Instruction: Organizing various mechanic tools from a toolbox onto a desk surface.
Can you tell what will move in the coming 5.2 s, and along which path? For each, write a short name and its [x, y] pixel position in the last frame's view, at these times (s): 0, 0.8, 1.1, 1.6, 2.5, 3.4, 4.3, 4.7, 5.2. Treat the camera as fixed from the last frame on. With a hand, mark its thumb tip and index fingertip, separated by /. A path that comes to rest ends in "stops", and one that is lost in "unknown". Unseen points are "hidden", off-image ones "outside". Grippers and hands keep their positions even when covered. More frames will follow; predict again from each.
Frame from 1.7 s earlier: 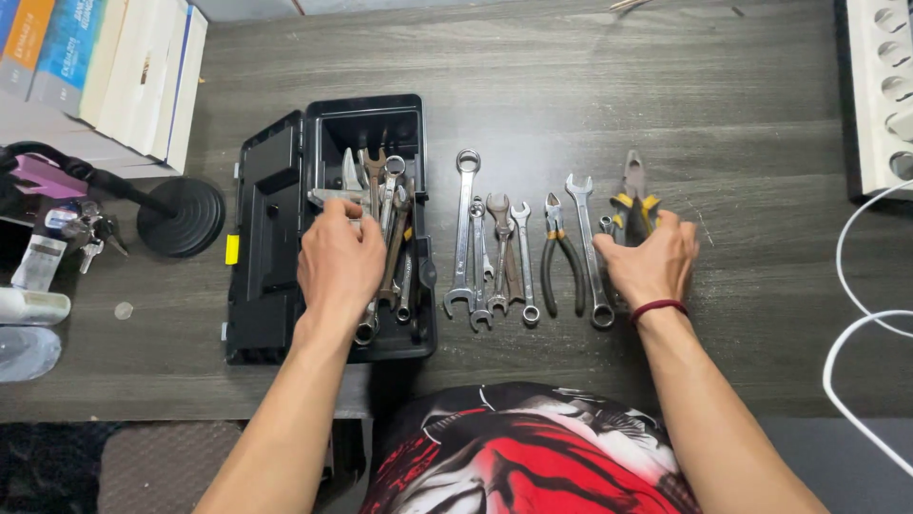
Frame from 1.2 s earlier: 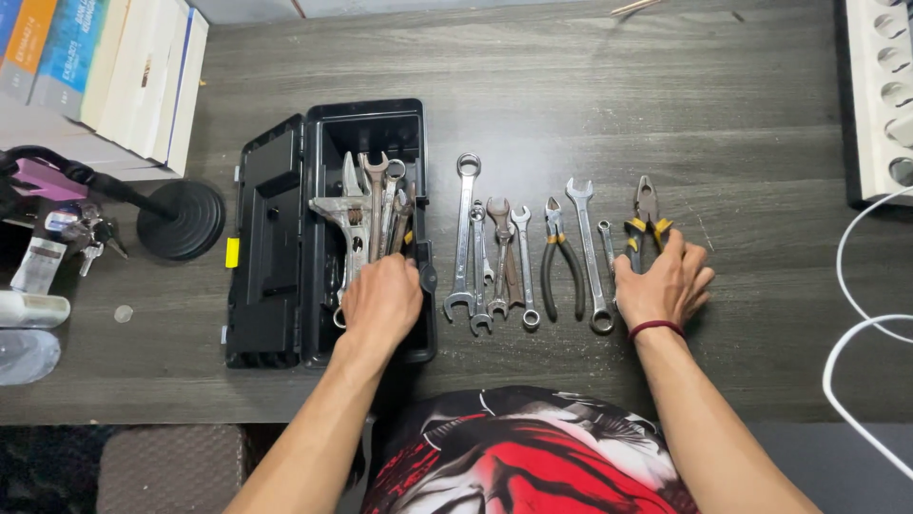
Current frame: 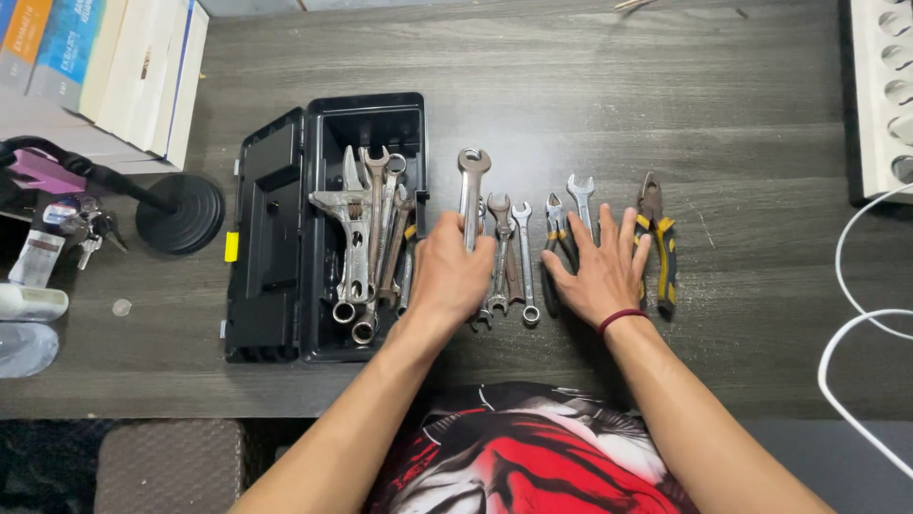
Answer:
dull steel combination wrench: [469, 226] [463, 242] stops
left hand: [483, 232]/[473, 230] [495, 278]/[448, 249] [505, 265]/[465, 229] [378, 241]/[370, 230] [415, 283]/[401, 275] [416, 255]/[409, 262] [404, 246]/[374, 233] [412, 265]/[387, 255] [400, 245]/[371, 212]

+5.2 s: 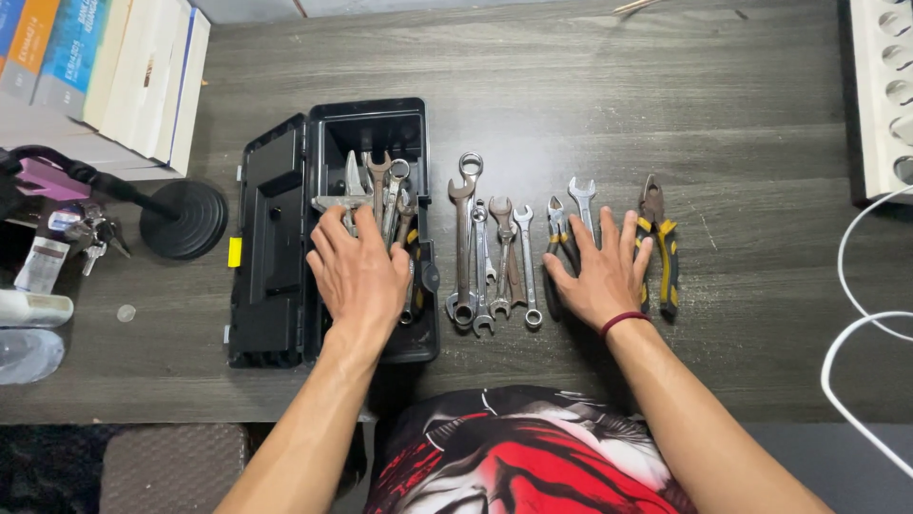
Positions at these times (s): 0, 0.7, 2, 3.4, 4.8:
large adjustable wrench: [354, 214] [354, 221] [347, 220] [499, 237] [511, 240]
left hand: [398, 249]/[370, 216] [380, 268]/[349, 228] [362, 239]/[348, 230] [511, 253]/[484, 243] [494, 235]/[489, 224]

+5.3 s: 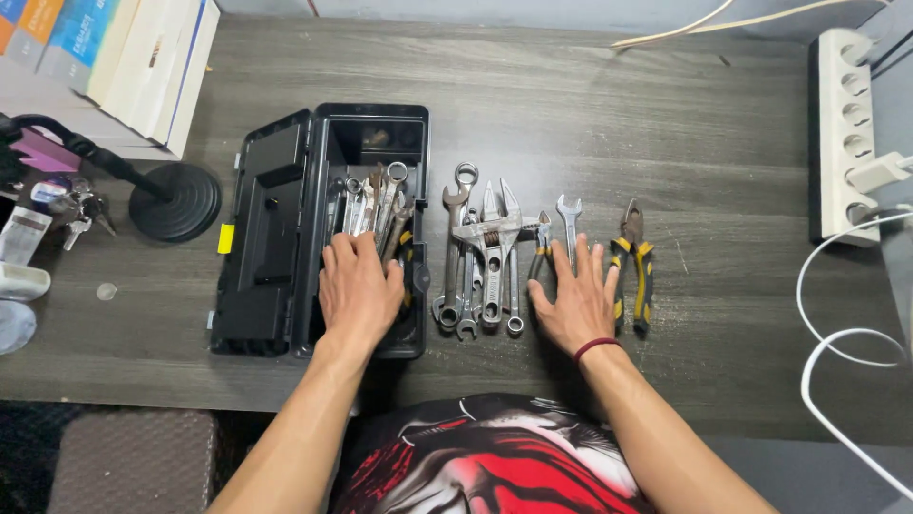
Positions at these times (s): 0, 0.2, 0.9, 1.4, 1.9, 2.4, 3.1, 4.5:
rusty combination wrench: [374, 214] [374, 214] [374, 214] [374, 214] [371, 230] [456, 214] [445, 243] [443, 251]
left hand: [393, 262]/[370, 240] [401, 272]/[371, 241] [388, 272]/[366, 244] [394, 267]/[368, 246] [380, 246]/[363, 247] [440, 235]/[452, 237] [476, 276]/[429, 246] [407, 271]/[393, 271]
right hand: [532, 285]/[559, 240] [530, 288]/[559, 239] [532, 295]/[560, 246] stops

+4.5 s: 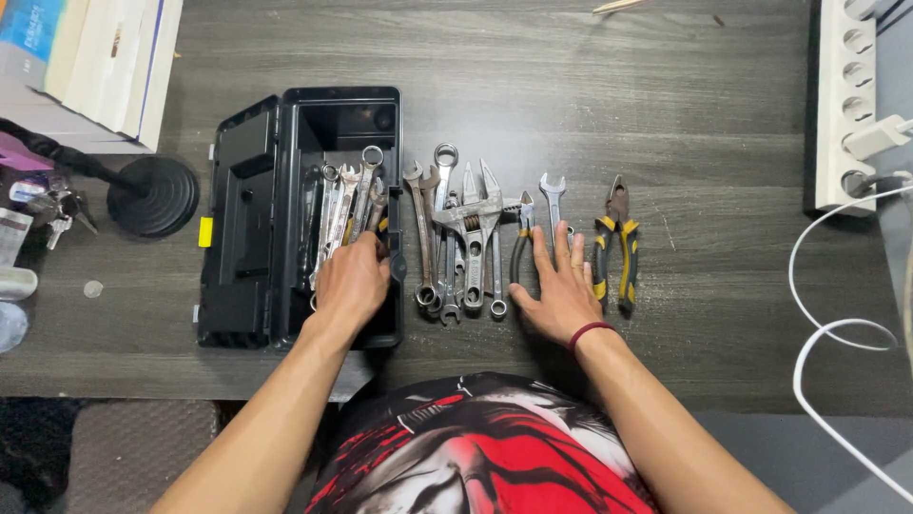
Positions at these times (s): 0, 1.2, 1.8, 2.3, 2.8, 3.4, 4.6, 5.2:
yellow and black combination pliers: [382, 228] hidden [375, 231] [370, 238] [357, 225] [389, 151] [663, 246] [671, 257]
left hand: [387, 262]/[373, 262] [379, 226]/[377, 253] [385, 217]/[376, 248] [382, 236]/[376, 261] [362, 229]/[363, 260] [382, 150]/[413, 164] [372, 249]/[346, 241] [355, 260]/[321, 244]
right hand: [513, 289]/[539, 226] [511, 288]/[541, 227] [513, 290]/[542, 229] [513, 293]/[543, 231] [512, 293]/[542, 232] [513, 294]/[537, 233] [629, 260]/[687, 242] [638, 268]/[708, 247]

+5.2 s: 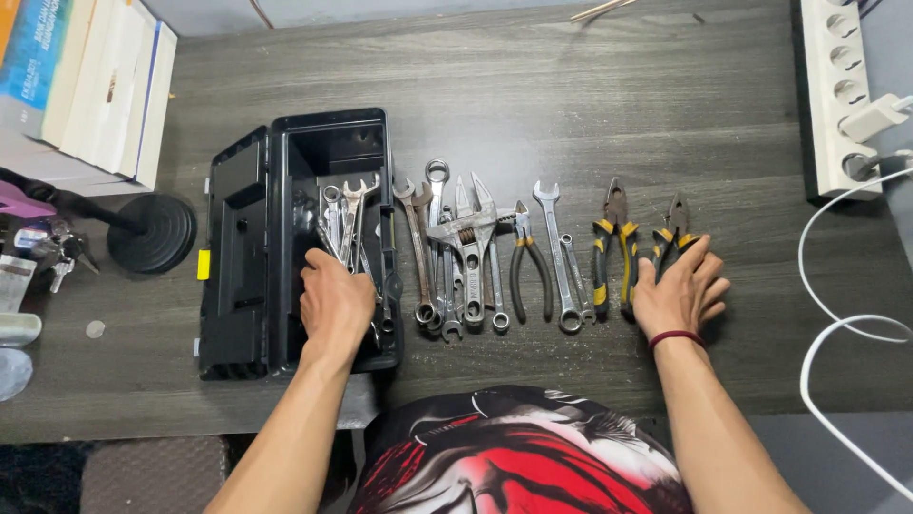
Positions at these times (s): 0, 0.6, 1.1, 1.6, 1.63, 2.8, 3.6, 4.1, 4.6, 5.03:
grey steel combination wrench: [347, 260] [326, 240] [493, 240] [495, 249] stops
tarnished open-end wrench: hidden [335, 253] [505, 255] [542, 258] stops
long shiny combination wrench: [349, 236] [349, 236] [349, 236] [349, 236] [349, 236] [349, 236] [362, 237] [354, 204] [497, 223] [422, 235]
long double ring wrench: hidden hidden hidden hidden hidden hidden [353, 262] [350, 201] [504, 227] [586, 233]
left hand: [356, 278]/[323, 265] [319, 247]/[328, 235] [497, 239]/[493, 234] [494, 249]/[488, 224] [495, 249]/[487, 223] [379, 271]/[339, 257] [366, 262]/[344, 259] [347, 221]/[350, 228] [489, 245]/[484, 238] [438, 253]/[418, 244]
right hand: [641, 265]/[710, 238] [540, 250]/[575, 202] [510, 235]/[496, 239] [541, 257]/[549, 243] [541, 257]/[550, 244] [545, 253]/[560, 249] [548, 256]/[563, 246] [548, 244]/[561, 237] [499, 228]/[484, 235] [578, 229]/[581, 227]

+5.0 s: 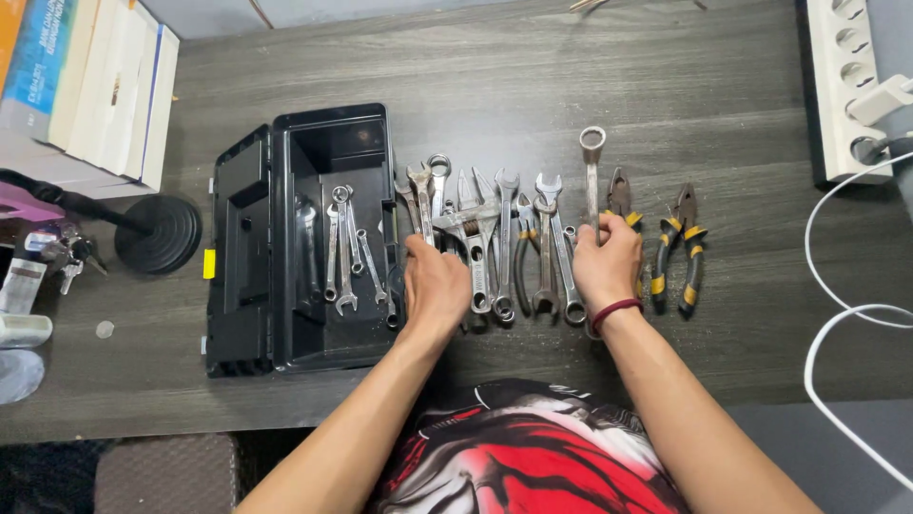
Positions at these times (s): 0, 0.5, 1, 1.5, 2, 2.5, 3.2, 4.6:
long double ring wrench: [593, 231] [590, 242] [573, 254] [567, 214] stops
pair of small shiny wrenches: [345, 247] [345, 247] [345, 247] [345, 247] [345, 250] [348, 254] [350, 256] [328, 238]
left hand: [444, 255]/[425, 246] [465, 266]/[409, 240] [401, 215]/[403, 208] [382, 274]/[341, 261] [370, 271]/[331, 275] [376, 273]/[351, 274] [389, 272]/[364, 286] [352, 251]/[352, 262]
right hand: [585, 227]/[589, 225] [594, 244]/[608, 218] [575, 250]/[585, 237] [537, 245]/[548, 218] [528, 266]/[539, 222] stops

